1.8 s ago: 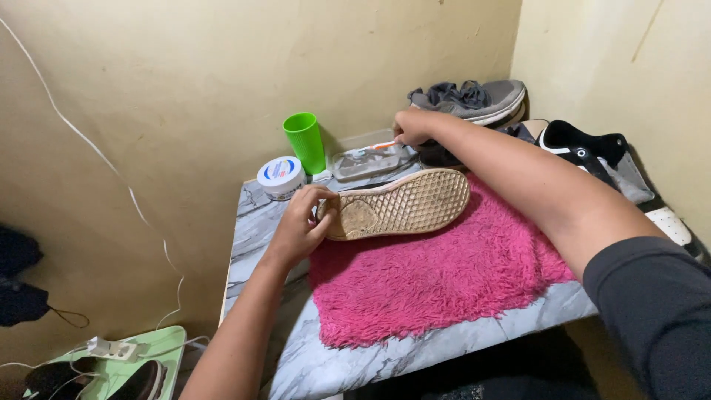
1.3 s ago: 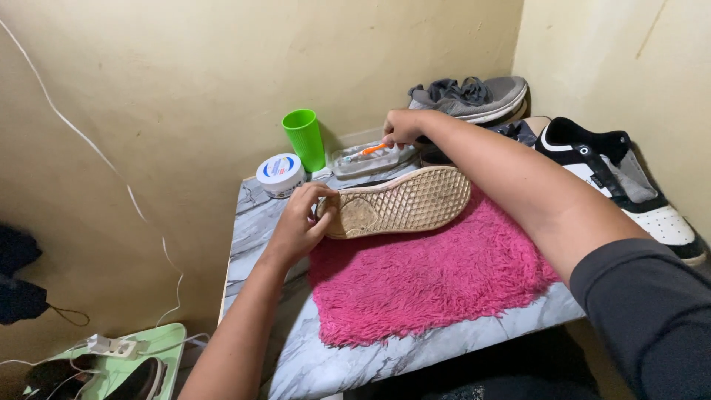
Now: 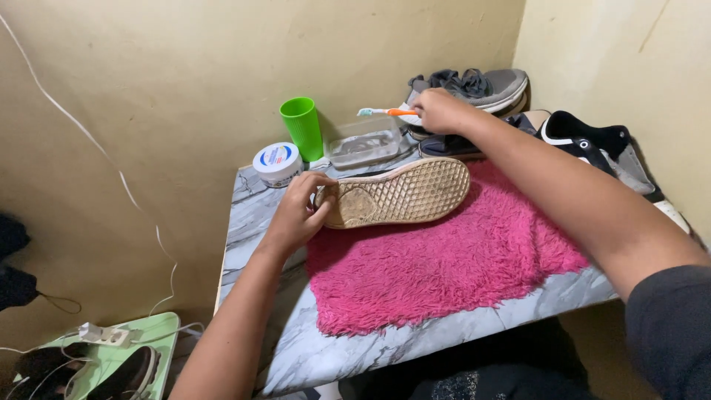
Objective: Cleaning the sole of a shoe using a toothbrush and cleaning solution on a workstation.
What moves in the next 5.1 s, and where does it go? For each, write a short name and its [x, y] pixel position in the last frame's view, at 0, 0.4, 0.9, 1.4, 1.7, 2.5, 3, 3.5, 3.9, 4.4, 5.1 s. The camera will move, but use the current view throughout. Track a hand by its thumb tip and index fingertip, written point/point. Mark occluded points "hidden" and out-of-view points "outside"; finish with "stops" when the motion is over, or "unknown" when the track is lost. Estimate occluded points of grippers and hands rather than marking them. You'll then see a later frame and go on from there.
orange and white toothbrush: [401, 112] [419, 130] [459, 152] [443, 176] [436, 173] [443, 179] [414, 193] [403, 203] [430, 182] [436, 176] [431, 180]
right hand: [413, 110]/[415, 119] [445, 134]/[434, 133] [493, 145]/[475, 144] [478, 172]/[466, 172] [465, 167]/[454, 167] [478, 168]/[457, 167] [454, 188]/[433, 184] [440, 197]/[419, 193] [465, 179]/[445, 174] [469, 174]/[452, 165] [464, 179]/[447, 170]

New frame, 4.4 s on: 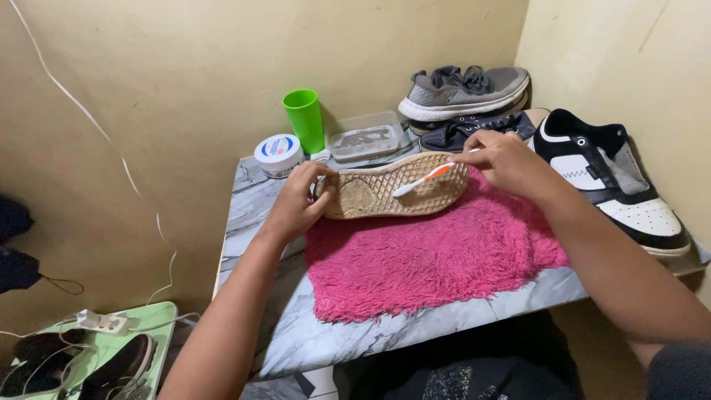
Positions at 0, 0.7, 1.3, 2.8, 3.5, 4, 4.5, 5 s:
orange and white toothbrush: [439, 172] [433, 176] [453, 162] [444, 171] [461, 149] [459, 152] [450, 169] [446, 167]
right hand: [472, 171]/[455, 162] [467, 176]/[450, 166] [469, 156]/[468, 151] [463, 161]/[464, 159] [480, 142]/[482, 139] [476, 144]/[479, 144] [467, 158]/[470, 157] [463, 159]/[466, 158]

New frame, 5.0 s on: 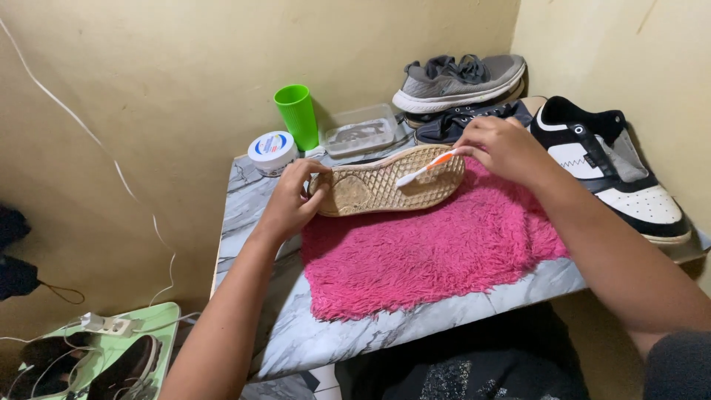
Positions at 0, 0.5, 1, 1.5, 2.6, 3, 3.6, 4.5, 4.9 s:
orange and white toothbrush: [441, 160] [431, 153] [441, 152] [439, 149] [439, 160] [437, 159] [428, 173] stops
right hand: [458, 151]/[462, 150] [447, 148]/[452, 147] [459, 146]/[462, 146] [457, 143]/[460, 142] [455, 152]/[456, 150] [456, 164]/[443, 154] [453, 173]/[432, 171] stops

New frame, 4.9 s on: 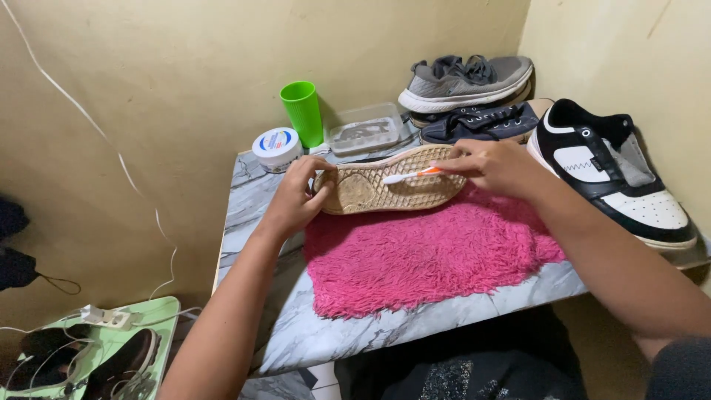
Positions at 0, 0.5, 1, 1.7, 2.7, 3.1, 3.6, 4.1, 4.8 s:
orange and white toothbrush: [431, 170] [434, 169] [442, 159] [428, 176] [425, 160] [438, 156] [437, 153] [437, 156] [444, 155]
right hand: [458, 175]/[438, 170] [461, 174]/[439, 168] [470, 163]/[449, 158] [453, 178]/[436, 174] [448, 164]/[436, 156] [458, 157]/[448, 153] [461, 156]/[448, 151] [461, 161]/[445, 156] [467, 156]/[452, 152]

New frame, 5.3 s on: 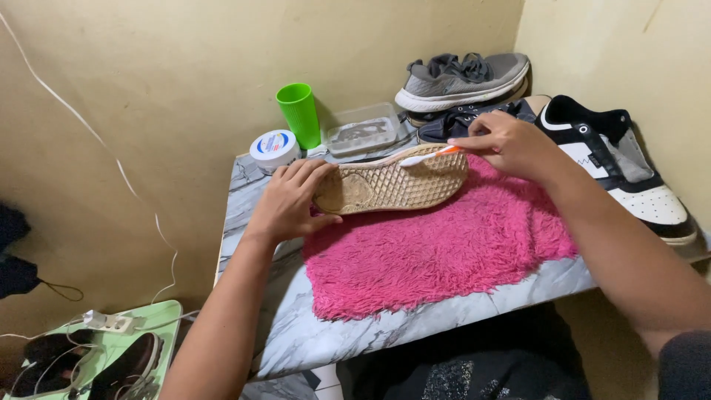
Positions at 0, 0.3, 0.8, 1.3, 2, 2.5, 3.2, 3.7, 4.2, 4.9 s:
orange and white toothbrush: [449, 150] [418, 163] [430, 156] [441, 147] [451, 144] [450, 145] [445, 150] [443, 152] [436, 175] [448, 160]
right hand: [471, 150]/[457, 147] [442, 166]/[427, 161] [451, 160]/[439, 152] [454, 156]/[446, 142] [472, 145]/[453, 139] [467, 145]/[454, 140] [459, 152]/[448, 143] [458, 153]/[443, 146] [459, 174]/[436, 168] [463, 163]/[450, 151]

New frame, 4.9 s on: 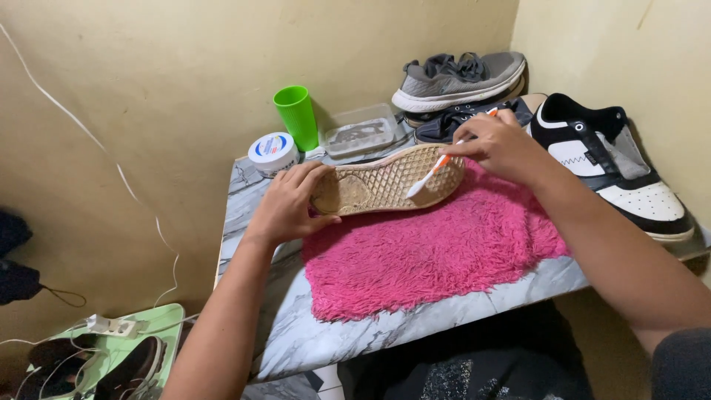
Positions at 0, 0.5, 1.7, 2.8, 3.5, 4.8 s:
orange and white toothbrush: [444, 160] [434, 123] [363, 128] [380, 118] [407, 97] [463, 141]
right hand: [459, 162]/[446, 151] [447, 124]/[439, 118] [371, 126]/[368, 125] [393, 117]/[386, 115] [422, 90]/[410, 90] [482, 137]/[472, 132]

